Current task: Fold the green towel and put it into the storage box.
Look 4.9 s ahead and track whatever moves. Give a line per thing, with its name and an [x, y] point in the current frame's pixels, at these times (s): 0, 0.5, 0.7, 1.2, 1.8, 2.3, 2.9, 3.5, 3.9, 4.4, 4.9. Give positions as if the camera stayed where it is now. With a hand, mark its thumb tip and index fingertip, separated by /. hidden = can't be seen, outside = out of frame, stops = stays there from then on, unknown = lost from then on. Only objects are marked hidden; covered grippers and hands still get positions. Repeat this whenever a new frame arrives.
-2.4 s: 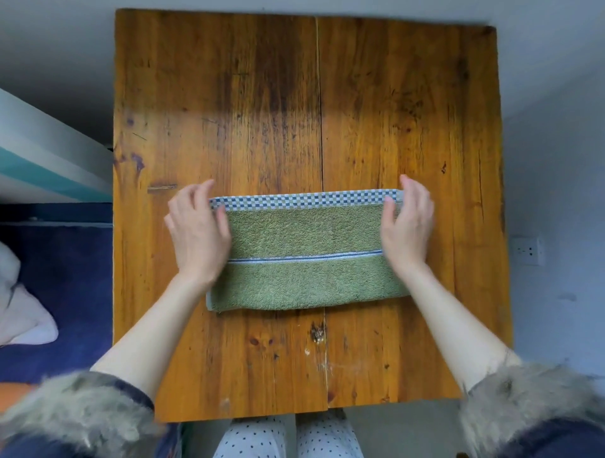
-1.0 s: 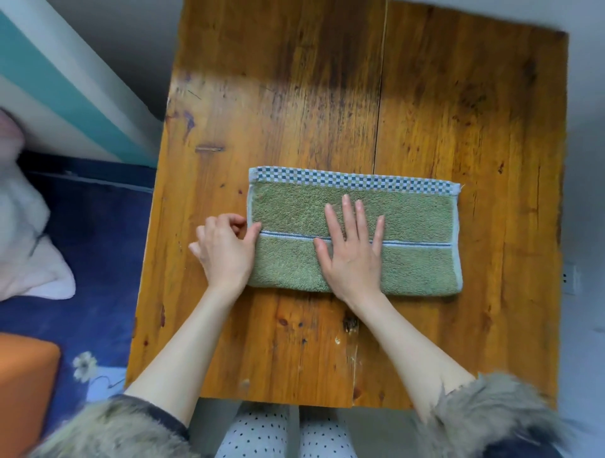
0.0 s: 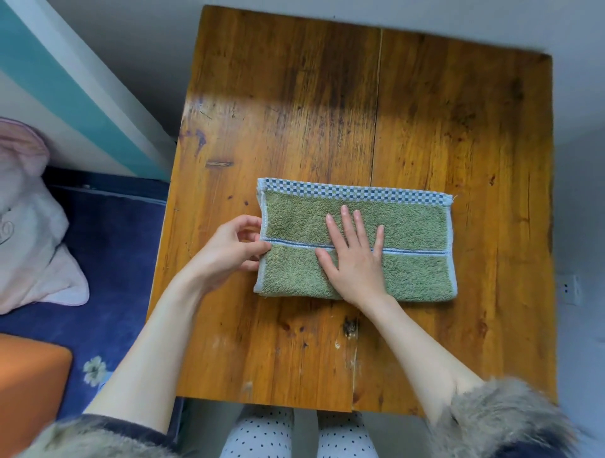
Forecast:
green striped towel: [355, 242] [404, 238] [405, 235] [411, 241] [415, 242] [413, 242] [413, 245] [401, 245] [398, 251] [190, 293] outside
left hand: [269, 246]/[272, 229] [404, 231]/[410, 213] [431, 243]/[431, 225] [443, 251]/[440, 234] [408, 245]/[405, 214] [408, 232]/[404, 202] [393, 229]/[381, 196] [380, 236]/[356, 225] [369, 245]/[357, 231] [135, 324]/[115, 305] outside
right hand: [318, 246]/[329, 212] [455, 252]/[439, 247] [457, 252]/[440, 244] [462, 250]/[446, 251] [451, 239]/[448, 249] [426, 235]/[437, 202] [447, 235]/[451, 211] [428, 240]/[431, 246] [431, 243]/[431, 235] [239, 251]/[234, 236] outside

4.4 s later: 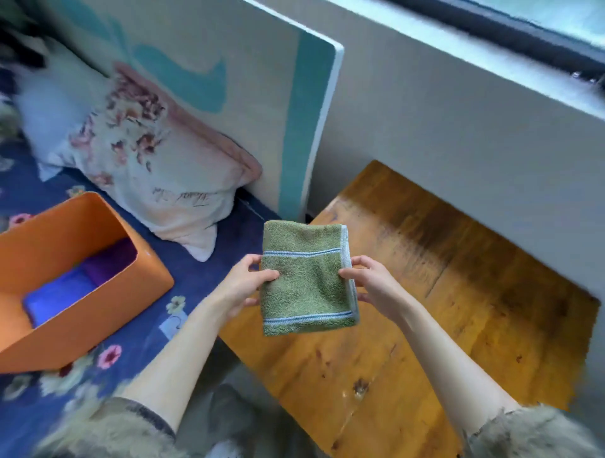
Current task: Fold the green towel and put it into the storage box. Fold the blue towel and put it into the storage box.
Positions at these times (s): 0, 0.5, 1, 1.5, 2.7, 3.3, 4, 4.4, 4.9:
green striped towel: [307, 278] [50, 284] [16, 291] [45, 303] [39, 308] [39, 308] hidden hidden hidden
left hand: [278, 274]/[274, 262] [8, 296]/[3, 289] outside [11, 318]/[3, 319] [48, 321]/[34, 295] [34, 264]/[36, 238] outside unknown
right hand: [339, 274]/[341, 266] [86, 259]/[88, 252] [44, 273]/[46, 267] [68, 293]/[69, 288] [55, 301]/[49, 273] [69, 247]/[94, 215] outside unknown

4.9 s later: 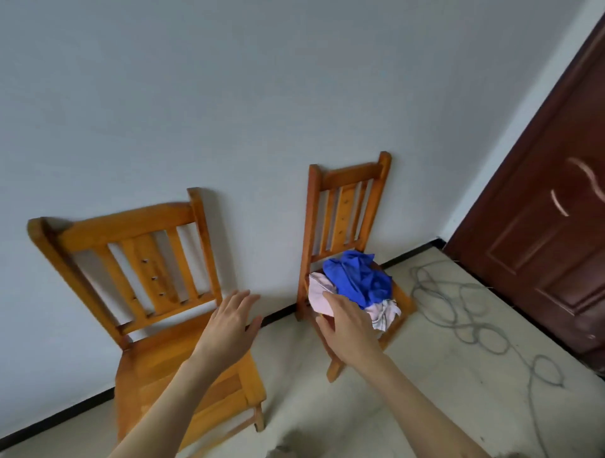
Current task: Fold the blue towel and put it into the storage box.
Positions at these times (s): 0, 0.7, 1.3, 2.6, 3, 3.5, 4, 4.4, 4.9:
blue towel with white tag: [354, 272] [354, 272] [356, 271] [374, 229] [379, 199] [351, 217] [216, 378] outside hidden
left hand: [263, 312]/[259, 289] [361, 271]/[361, 266] [364, 279]/[364, 278] [379, 186]/[383, 187] [377, 149]/[381, 149] [343, 143]/[349, 144] [90, 447]/[113, 408] unknown
right hand: [318, 314]/[325, 291] [398, 262]/[399, 256] [376, 271]/[367, 263] [380, 200]/[379, 200] [389, 159]/[395, 160] [368, 162]/[368, 166] [170, 287]/[177, 302] unknown

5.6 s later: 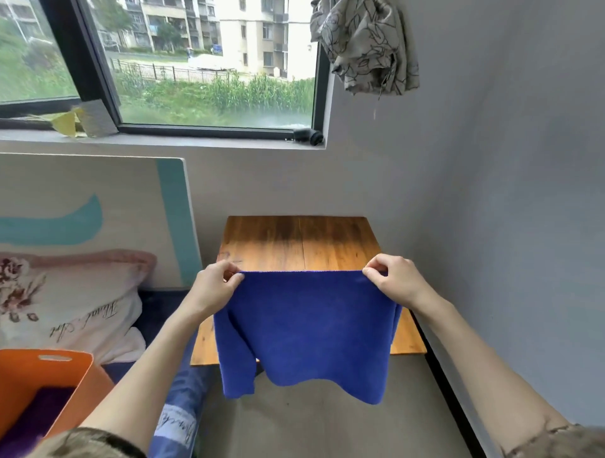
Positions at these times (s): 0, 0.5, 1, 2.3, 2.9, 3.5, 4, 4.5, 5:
blue towel with white tag: [307, 329] [296, 284] [308, 267] [282, 274] [280, 277] [281, 275] [285, 276] [302, 275] [306, 274]
left hand: [240, 272]/[242, 275] [256, 247]/[253, 253] [276, 232]/[280, 234] [233, 262]/[234, 256] [239, 257]/[234, 248] [270, 264]/[266, 254] [333, 282]/[330, 271] [335, 280]/[329, 274] [335, 281]/[329, 276]
right hand: [364, 267]/[363, 273] [346, 242]/[341, 245] [338, 229]/[337, 230] [282, 290]/[293, 271] [270, 296]/[282, 271] [297, 274]/[300, 271] [354, 276]/[354, 280] [386, 259]/[385, 265] [388, 265]/[390, 266]

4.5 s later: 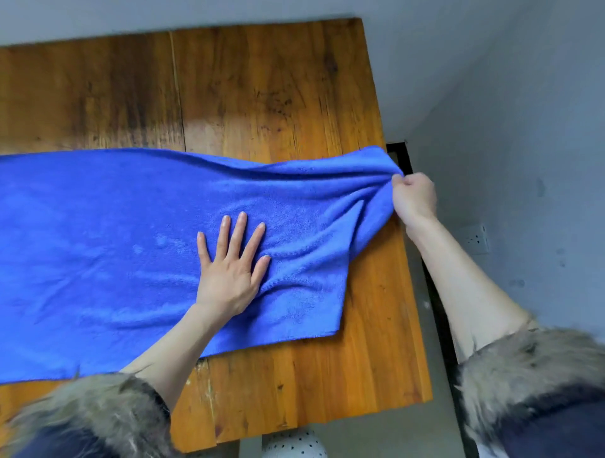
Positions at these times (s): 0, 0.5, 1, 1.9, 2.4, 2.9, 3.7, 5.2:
blue towel with white tag: [184, 255] [194, 250] [194, 249] [201, 256] [200, 256] [187, 253] [60, 281] [97, 266]
left hand: [265, 256]/[258, 225] [266, 258]/[259, 227] [266, 256]/[258, 224] [286, 263]/[276, 236] [331, 279]/[332, 287] [274, 263]/[280, 260] [62, 317]/[54, 329] [41, 326]/[37, 298]
right hand: [395, 177]/[391, 191] [398, 193]/[403, 197] [375, 245]/[379, 258] [401, 273]/[404, 278] [368, 244]/[364, 259] [402, 149]/[401, 162] [142, 122]/[153, 111] [157, 236]/[165, 209]

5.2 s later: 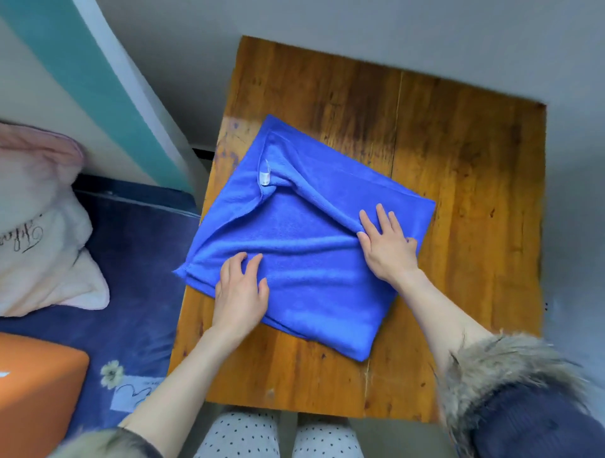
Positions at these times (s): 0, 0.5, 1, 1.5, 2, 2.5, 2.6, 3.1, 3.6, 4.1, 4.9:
blue towel with white tag: [307, 241] [364, 274] [389, 261] [414, 291] [430, 296] [424, 293] [429, 293] [439, 282] [426, 282] [448, 278] outside
left hand: [262, 277]/[254, 252] [334, 278]/[320, 250] [362, 279]/[356, 226] [389, 299]/[395, 246] [379, 217]/[399, 192] [373, 192]/[367, 187] [376, 188]/[371, 188] [376, 173]/[381, 180] [369, 176]/[365, 177] [379, 164]/[380, 167] outside
right hand: [361, 232]/[364, 211] [421, 313]/[423, 309] [446, 311]/[459, 288] [472, 348]/[485, 346] [517, 238]/[519, 230] [510, 224]/[508, 222] [521, 226]/[520, 224] [540, 215]/[539, 213] [508, 201]/[503, 201] [551, 207]/[551, 205] outside

